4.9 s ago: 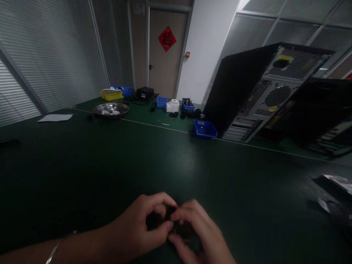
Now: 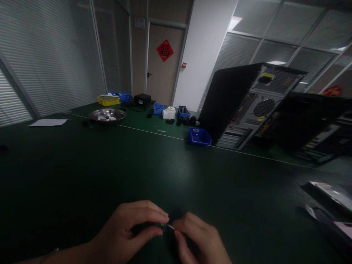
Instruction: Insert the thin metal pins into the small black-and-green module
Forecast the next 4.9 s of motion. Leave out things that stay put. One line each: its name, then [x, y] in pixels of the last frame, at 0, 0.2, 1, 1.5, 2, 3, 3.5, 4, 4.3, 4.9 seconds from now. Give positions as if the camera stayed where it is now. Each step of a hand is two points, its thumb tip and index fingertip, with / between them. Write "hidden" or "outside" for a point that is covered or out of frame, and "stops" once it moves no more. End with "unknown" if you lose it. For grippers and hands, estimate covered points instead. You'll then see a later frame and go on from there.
small black-and-green circuit module: [160, 225] [161, 226] [162, 252] [165, 241] [166, 239] [169, 238] [168, 241] [169, 243] [170, 241] [166, 228]
small dark-handled screwdriver: [175, 230] [176, 230] [183, 217] [184, 220] [180, 231] hidden hidden hidden [190, 251] [188, 233]
left hand: [160, 230]/[173, 224] [161, 234]/[172, 226] [164, 251]/[171, 262] outside/[173, 240] [157, 260]/[172, 234] outside/[167, 236] outside/[168, 236] [165, 252]/[166, 243] [160, 248]/[166, 240] [164, 234]/[169, 226]
right hand: [178, 234]/[167, 237] [179, 232]/[169, 242] [184, 221]/[177, 226] [182, 225]/[176, 227] [181, 253]/[173, 240] [170, 256]/[184, 250] [168, 256]/[179, 251] [168, 261]/[177, 262] [172, 259]/[179, 254] [176, 240]/[179, 238]

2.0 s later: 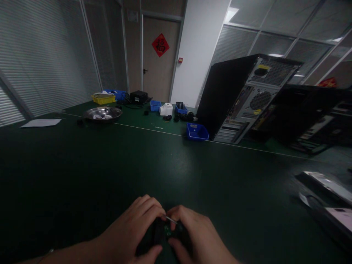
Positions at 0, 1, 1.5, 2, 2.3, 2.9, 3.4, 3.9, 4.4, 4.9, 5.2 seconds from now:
small black-and-green circuit module: [164, 232] [166, 231] [165, 233] [167, 236] [167, 233] [163, 221] [157, 209] [156, 209] [157, 212] [156, 202] [158, 208]
small dark-handled screwdriver: [178, 224] hidden hidden hidden [186, 242] [184, 225] [176, 223] [175, 220] [177, 226] [177, 222] [176, 221]
left hand: [155, 252]/[169, 227] [156, 258]/[165, 229] [156, 259]/[166, 229] [163, 245]/[164, 236] [158, 241]/[164, 233] [161, 227]/[166, 219] [160, 215]/[161, 205] [160, 217]/[156, 208] [160, 215]/[157, 208] [157, 212]/[163, 209] [155, 218]/[166, 203]
right hand: [179, 244]/[171, 233] [167, 248]/[181, 241] [165, 248]/[177, 243] [165, 252]/[174, 253] [169, 250]/[176, 245] [173, 232]/[176, 231] [173, 228]/[164, 220] [175, 227]/[163, 219] stops

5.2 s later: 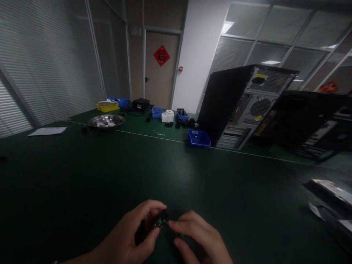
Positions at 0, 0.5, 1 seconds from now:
small black-and-green circuit module: [161, 219] [158, 224] [159, 227]
left hand: [157, 231]/[168, 214] [158, 229]/[171, 222] [160, 231]/[172, 226]

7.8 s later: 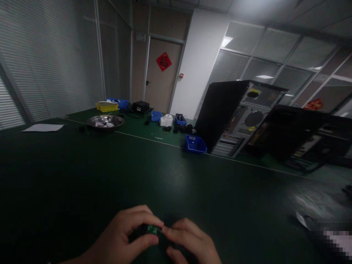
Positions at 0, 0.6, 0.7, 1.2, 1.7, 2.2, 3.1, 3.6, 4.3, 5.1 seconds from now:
small black-and-green circuit module: [153, 230] [152, 229] [153, 229] [153, 229] [155, 226] [154, 222] [159, 222] [156, 223] [156, 225] [157, 229]
small dark-handled screwdriver: [173, 243] [173, 244] [173, 243] [173, 247] [176, 245] [173, 238] [176, 235] [174, 240] [175, 240] [178, 233]
left hand: [155, 238]/[165, 231] [157, 237]/[166, 232] [157, 238]/[166, 232] [157, 234]/[166, 230] [155, 234]/[165, 227] [156, 228]/[168, 218] [158, 224]/[161, 217] [158, 228]/[157, 219] [158, 234]/[160, 225] [159, 228]/[161, 228]
right hand: [169, 251]/[160, 233] [169, 251]/[163, 232] [170, 251]/[165, 232] [168, 255]/[162, 234] [168, 255]/[163, 230] [167, 252]/[161, 229] [174, 244]/[164, 235] [170, 250]/[160, 237] [169, 249]/[160, 233] [175, 242]/[166, 236]

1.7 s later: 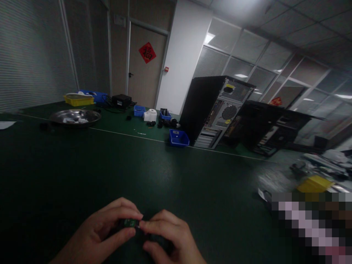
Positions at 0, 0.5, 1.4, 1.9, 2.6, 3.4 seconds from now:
small dark-handled screwdriver: [151, 237] [150, 231] [153, 227] [150, 233] [151, 233] [155, 225]
left hand: [132, 230]/[141, 222] [132, 225]/[144, 213] [133, 220]/[137, 213] [134, 224]/[133, 216] [134, 230]/[136, 220] [135, 224]/[137, 223]
right hand: [144, 248]/[138, 225] [144, 245]/[137, 224] [151, 236]/[140, 229] [146, 243]/[135, 233] [145, 243]/[135, 229] [151, 234]/[142, 230]

